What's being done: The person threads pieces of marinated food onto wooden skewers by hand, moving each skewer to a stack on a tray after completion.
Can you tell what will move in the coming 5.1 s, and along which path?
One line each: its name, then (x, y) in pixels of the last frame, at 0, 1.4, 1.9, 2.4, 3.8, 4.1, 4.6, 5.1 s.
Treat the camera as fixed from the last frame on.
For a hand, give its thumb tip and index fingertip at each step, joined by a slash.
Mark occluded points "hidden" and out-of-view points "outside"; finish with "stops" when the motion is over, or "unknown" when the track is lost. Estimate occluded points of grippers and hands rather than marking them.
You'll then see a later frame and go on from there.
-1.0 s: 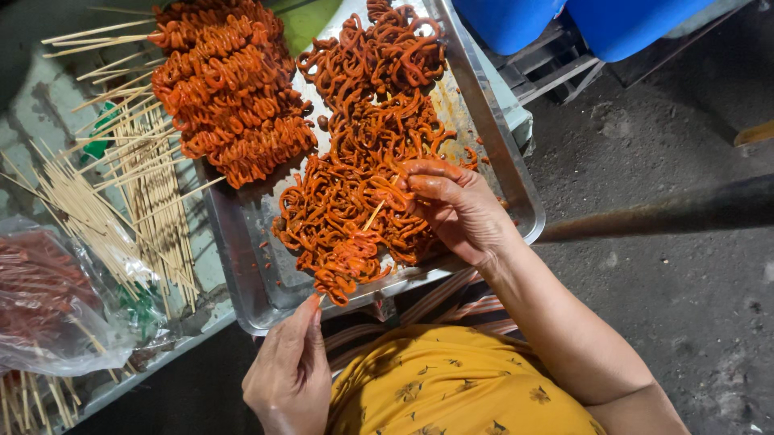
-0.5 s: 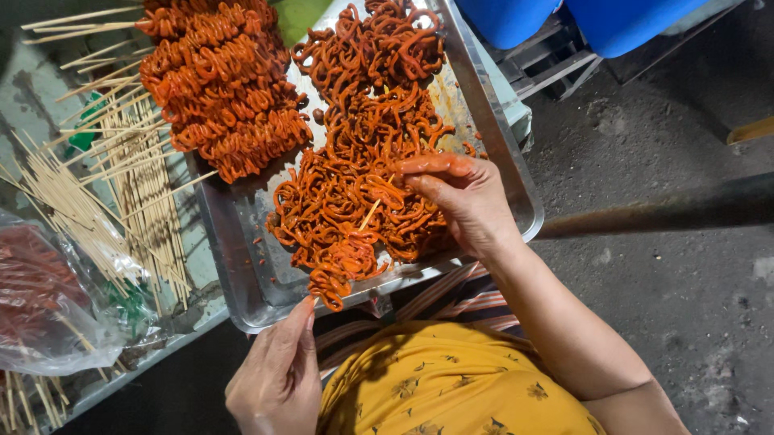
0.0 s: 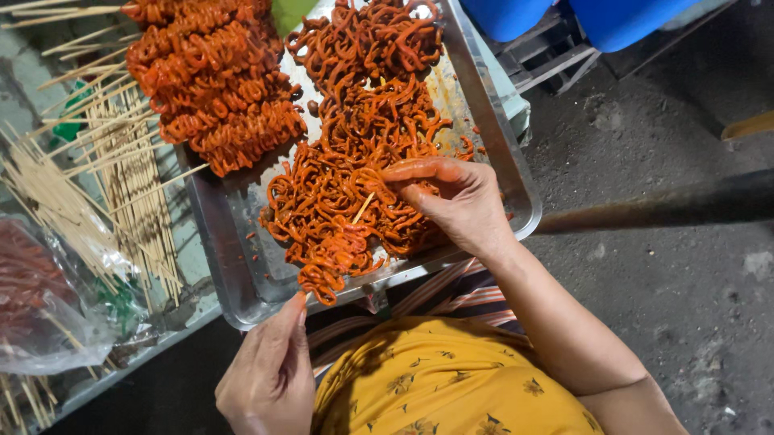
wooden skewer threaded with orange marinated food: (340, 248) (339, 250) (342, 247) (345, 249) (352, 227) (346, 222) (297, 196) (279, 199)
left hand: (302, 314)/(294, 296) (300, 311)/(291, 296) (300, 315)/(294, 296) (296, 311)/(291, 292) (313, 293)/(305, 279) (306, 288)/(297, 274) (269, 260)/(265, 251) (263, 271)/(256, 261)
right hand: (409, 190)/(399, 175) (414, 175)/(407, 163) (404, 179)/(401, 163) (418, 177)/(413, 164) (406, 178)/(375, 174) (438, 182)/(426, 168) (462, 189)/(464, 173) (408, 232)/(399, 212)

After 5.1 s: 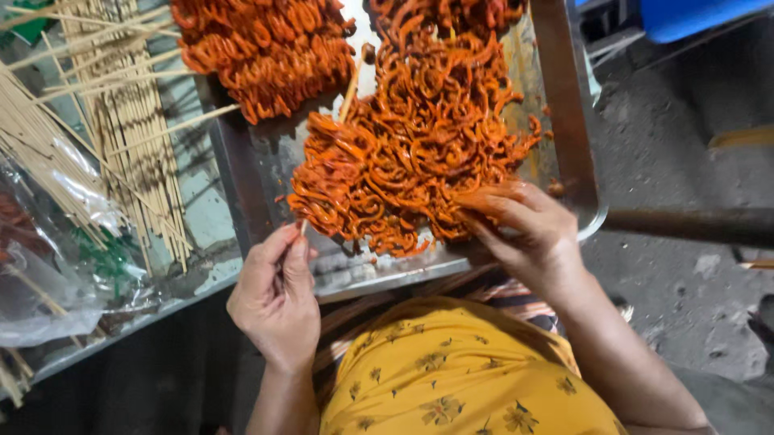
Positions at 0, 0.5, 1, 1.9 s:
wooden skewer threaded with orange marinated food: (329, 160) (358, 165) (332, 161) (321, 157)
right hand: (470, 220)/(469, 198) (421, 207)/(422, 188) (465, 211)/(462, 188) (511, 220)/(510, 199)

